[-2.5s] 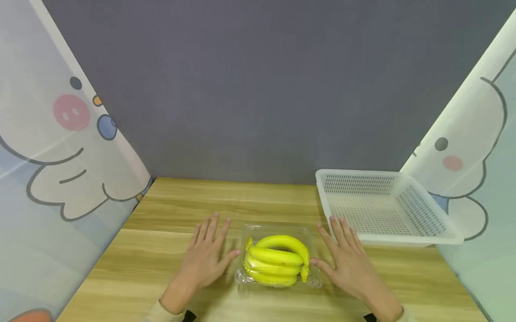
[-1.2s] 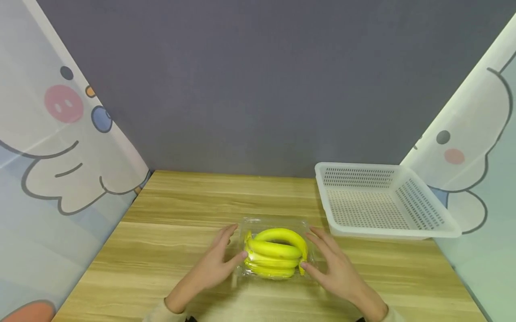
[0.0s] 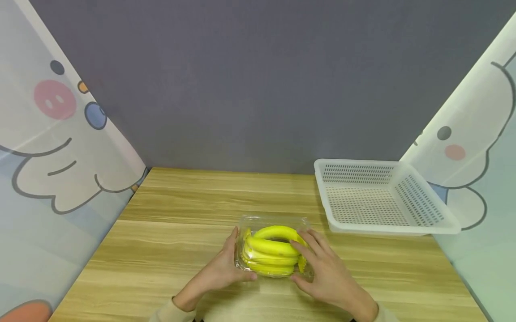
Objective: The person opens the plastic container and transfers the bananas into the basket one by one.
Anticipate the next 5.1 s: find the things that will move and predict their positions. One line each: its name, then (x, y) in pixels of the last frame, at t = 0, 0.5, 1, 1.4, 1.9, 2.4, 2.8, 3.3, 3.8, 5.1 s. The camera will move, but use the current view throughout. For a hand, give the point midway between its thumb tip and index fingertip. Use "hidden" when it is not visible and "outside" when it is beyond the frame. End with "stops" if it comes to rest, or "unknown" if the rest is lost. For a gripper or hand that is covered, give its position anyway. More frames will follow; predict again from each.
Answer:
right hand: (292, 266) (292, 263) (291, 260) (290, 256) (292, 254) (292, 253) (293, 252) (295, 254) (298, 255) (301, 242)

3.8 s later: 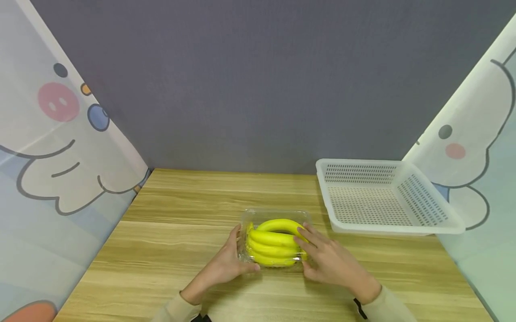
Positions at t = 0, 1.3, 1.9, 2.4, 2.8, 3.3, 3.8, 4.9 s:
right hand: (301, 255) (303, 242) (305, 234) (306, 223) (306, 213) (307, 201) (305, 191) (304, 174)

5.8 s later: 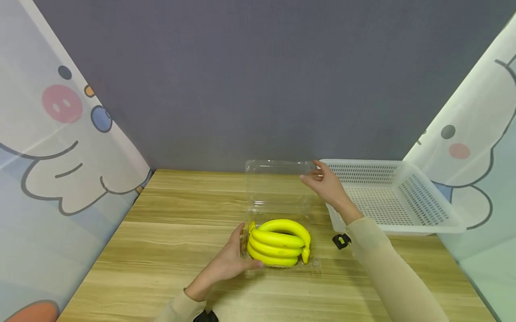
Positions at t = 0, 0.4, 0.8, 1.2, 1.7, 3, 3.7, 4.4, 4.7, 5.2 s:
right hand: (310, 168) (307, 172) (305, 174) (302, 180) (299, 188) (291, 213) (283, 229) (277, 238) (276, 241) (274, 246)

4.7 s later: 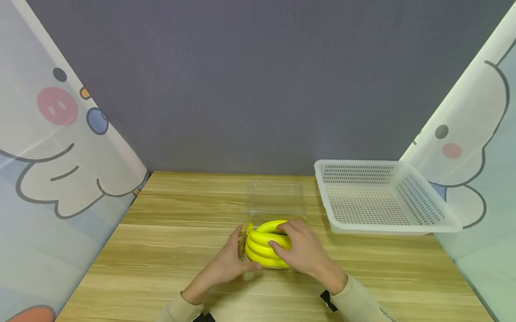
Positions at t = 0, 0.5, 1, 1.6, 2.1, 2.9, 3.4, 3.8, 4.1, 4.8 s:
right hand: (274, 242) (272, 247) (269, 249) (266, 251) (266, 250) (270, 243) (269, 246) (268, 248) (269, 245) (269, 241)

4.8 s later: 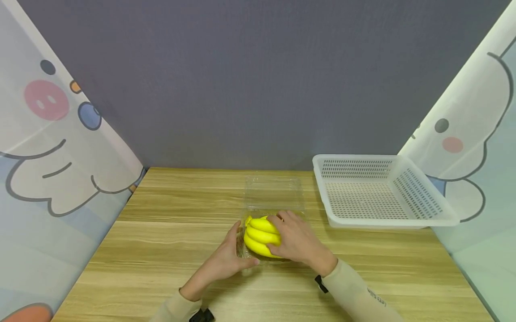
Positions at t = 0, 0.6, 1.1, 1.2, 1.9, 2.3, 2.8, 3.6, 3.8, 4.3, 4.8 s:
bunch of yellow bananas: (271, 238) (270, 234) (271, 229) (271, 228) (276, 221) (280, 216) (286, 210) (295, 200) (298, 197) (306, 188) (315, 184)
right hand: (267, 237) (266, 231) (267, 226) (268, 225) (275, 219) (280, 213) (286, 207) (298, 196) (301, 192) (310, 184) (321, 178)

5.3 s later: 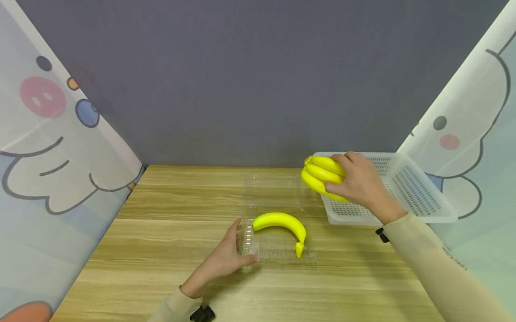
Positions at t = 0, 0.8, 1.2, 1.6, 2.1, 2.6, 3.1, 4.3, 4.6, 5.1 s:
bunch of yellow bananas: (327, 178) (348, 177) (354, 177) (360, 177) (366, 178) (371, 184) (372, 190) (373, 195) stops
right hand: (333, 173) (353, 171) (360, 170) (366, 169) (372, 172) (379, 177) (381, 184) (383, 188) (383, 185) (375, 178)

